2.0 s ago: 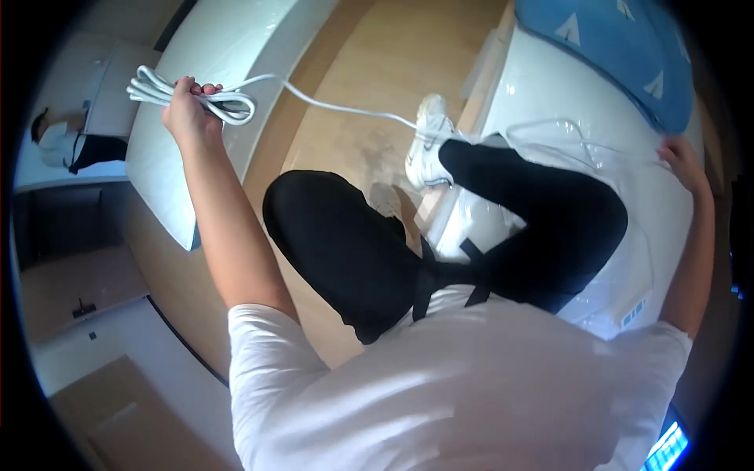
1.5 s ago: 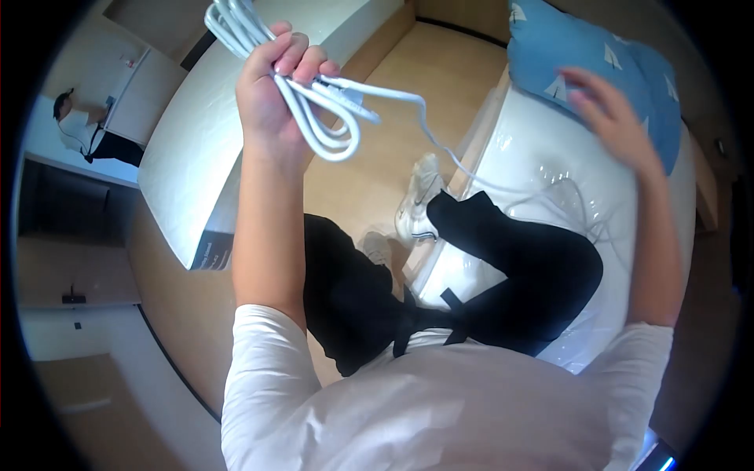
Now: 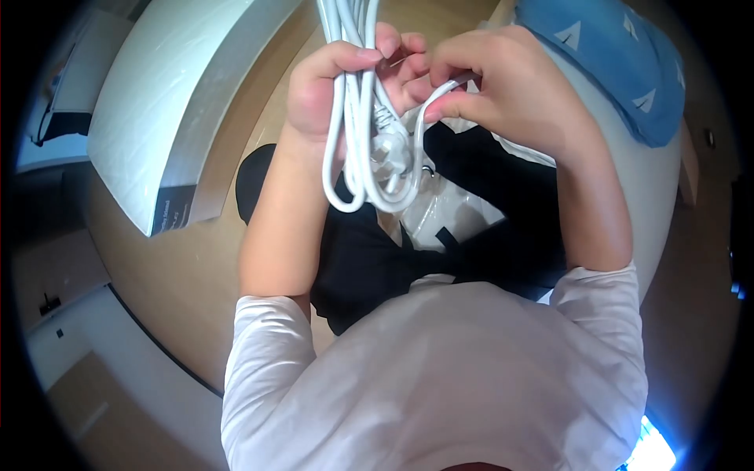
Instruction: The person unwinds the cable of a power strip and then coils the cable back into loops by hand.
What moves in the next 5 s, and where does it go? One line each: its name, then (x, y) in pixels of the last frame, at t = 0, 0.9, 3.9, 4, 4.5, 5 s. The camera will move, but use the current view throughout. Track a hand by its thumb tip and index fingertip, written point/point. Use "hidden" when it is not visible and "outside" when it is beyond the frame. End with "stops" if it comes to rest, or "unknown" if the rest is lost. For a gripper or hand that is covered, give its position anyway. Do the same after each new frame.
white power strip cable: (357, 88) (387, 101) hidden (298, 64) (355, 79) (452, 110)
left hand: (365, 47)/(387, 46) (401, 123)/(441, 74) unknown
right hand: (432, 115)/(447, 84) (564, 86)/(546, 98) unknown

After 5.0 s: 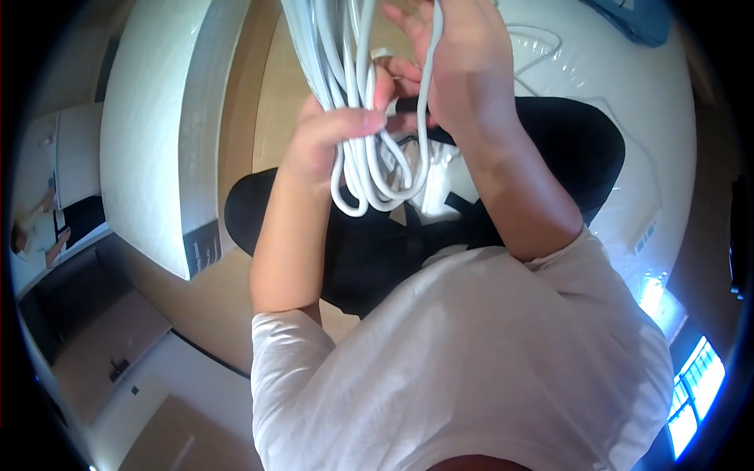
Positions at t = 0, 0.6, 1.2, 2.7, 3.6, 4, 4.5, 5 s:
white power strip cable: (351, 100) (368, 89) (391, 86) (308, 102) (355, 75) (364, 66) (221, 122) (232, 139)
left hand: (378, 109)/(381, 100) (401, 125)/(411, 91) (435, 120)/(425, 100) (369, 108)/(348, 101) (391, 105)/(383, 61) (402, 101)/(388, 46) (201, 92)/(209, 99) (217, 93)/(232, 88)
right hand: outside outside/(380, 31) (339, 4)/(361, 2) (387, 81)/(364, 34) (304, 103)/outside (293, 85)/(304, 18) (376, 114)/(351, 90) (407, 142)/(400, 135)

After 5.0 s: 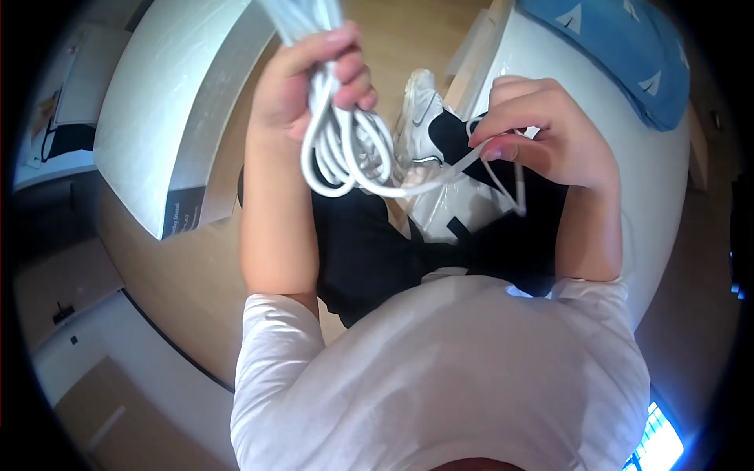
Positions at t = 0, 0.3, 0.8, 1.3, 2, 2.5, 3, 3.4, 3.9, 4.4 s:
white power strip cable: (330, 82) (377, 94) (377, 98) (398, 92) (377, 62) (377, 65) (361, 55) (368, 66) (374, 68) (366, 67)
left hand: (333, 34)/(351, 37) (405, 53)/(407, 55) (403, 61)/(418, 59) (434, 88)/(436, 76) (406, 49)/(403, 48) (419, 61)/(409, 52) (394, 35)/(387, 25) (392, 40)/(394, 28) (397, 38)/(395, 27) (385, 34)/(384, 32)
right hand: (485, 148)/(481, 140) (442, 145)/(450, 126) (430, 131)/(433, 100) (435, 119)/(446, 80) (406, 137)/(428, 106) (436, 139)/(450, 121) (395, 128)/(434, 72) (384, 162)/(396, 106) (409, 159)/(374, 127) (415, 180)/(385, 121)

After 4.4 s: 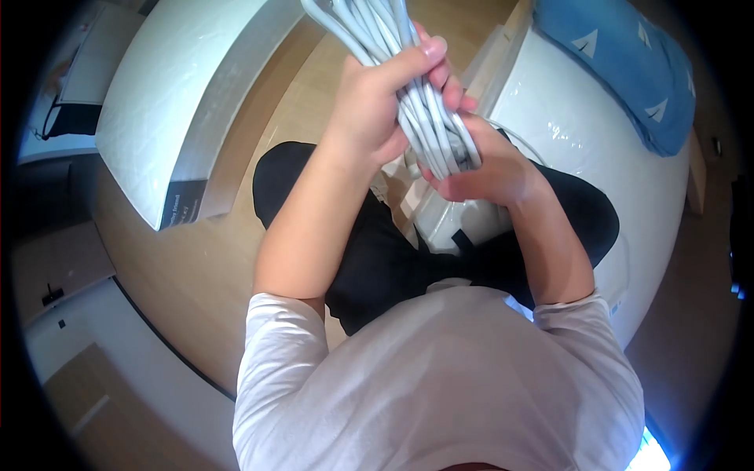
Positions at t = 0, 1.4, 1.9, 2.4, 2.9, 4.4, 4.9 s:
white power strip cable: (406, 77) (492, 90) (446, 103) (452, 104) (460, 66) (313, 67) (257, 90)
left hand: (433, 47)/(430, 45) (520, 150)/(518, 89) (497, 126)/(486, 110) (492, 125)/(488, 97) (496, 110)/(489, 71) (276, 6)/(278, 24) (194, 56)/(204, 43)
right hand: (442, 193)/(413, 132) (443, 86)/(468, 49) (515, 54)/(471, 23) (485, 85)/(492, 87) (445, 68)/(462, 16) (501, 196)/(501, 181) (465, 243)/(463, 195)

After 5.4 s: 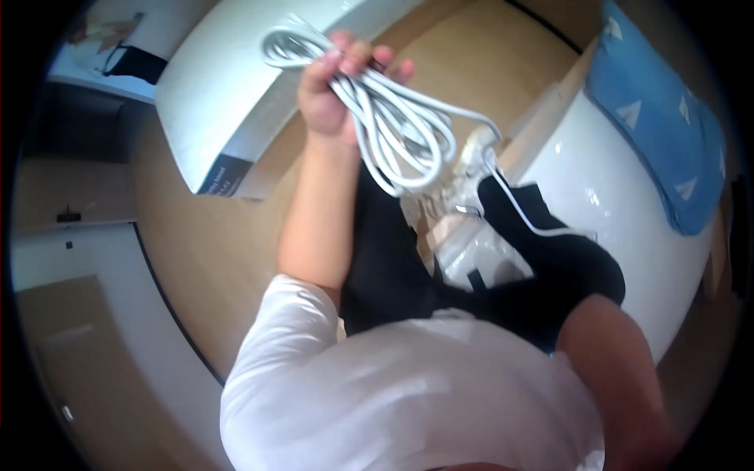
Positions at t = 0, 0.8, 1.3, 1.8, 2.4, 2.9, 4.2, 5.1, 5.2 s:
white power strip cable: (359, 94) (362, 90) (358, 95) (366, 93) (352, 94) (365, 97) (415, 119) (437, 129) (441, 128)
left hand: (325, 57)/(334, 57) (325, 57)/(337, 52) (324, 56)/(334, 54) (327, 58)/(339, 50) (325, 50)/(342, 43) (334, 51)/(357, 40) (437, 75)/(452, 83) (475, 116)/(486, 106) (477, 117)/(483, 106)

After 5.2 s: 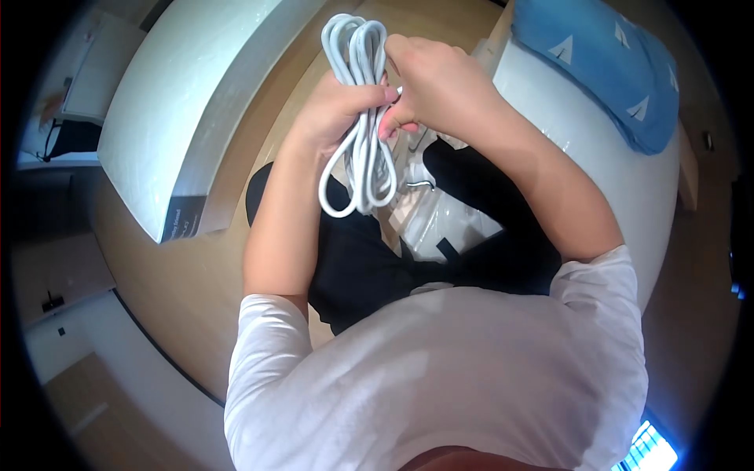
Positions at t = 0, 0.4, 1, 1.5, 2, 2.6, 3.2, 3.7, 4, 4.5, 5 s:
white power strip cable: (360, 114) (323, 102) (349, 81) (376, 90) (366, 107) (407, 151) (431, 105) (421, 106) (426, 111) (439, 98) (402, 120)
left hand: (393, 94)/(398, 81) (350, 83)/(342, 72) (322, 47)/(362, 43) (392, 101)/(393, 50) (398, 142)/(405, 112) (415, 124)/(405, 101) (432, 101)/(415, 88) (436, 98)/(419, 83) (451, 99)/(421, 71) (437, 99)/(425, 73) (430, 60)/(415, 35)
right hand: (391, 122)/(409, 72) (442, 86)/(439, 102) (373, 91)/(376, 83) (389, 74)/(407, 69) (355, 144)/(342, 32) (359, 179)/(385, 97) (417, 96)/(442, 59) (453, 78)/(454, 54) (468, 93)/(466, 62) (432, 59)/(444, 46) (396, 7)/outside

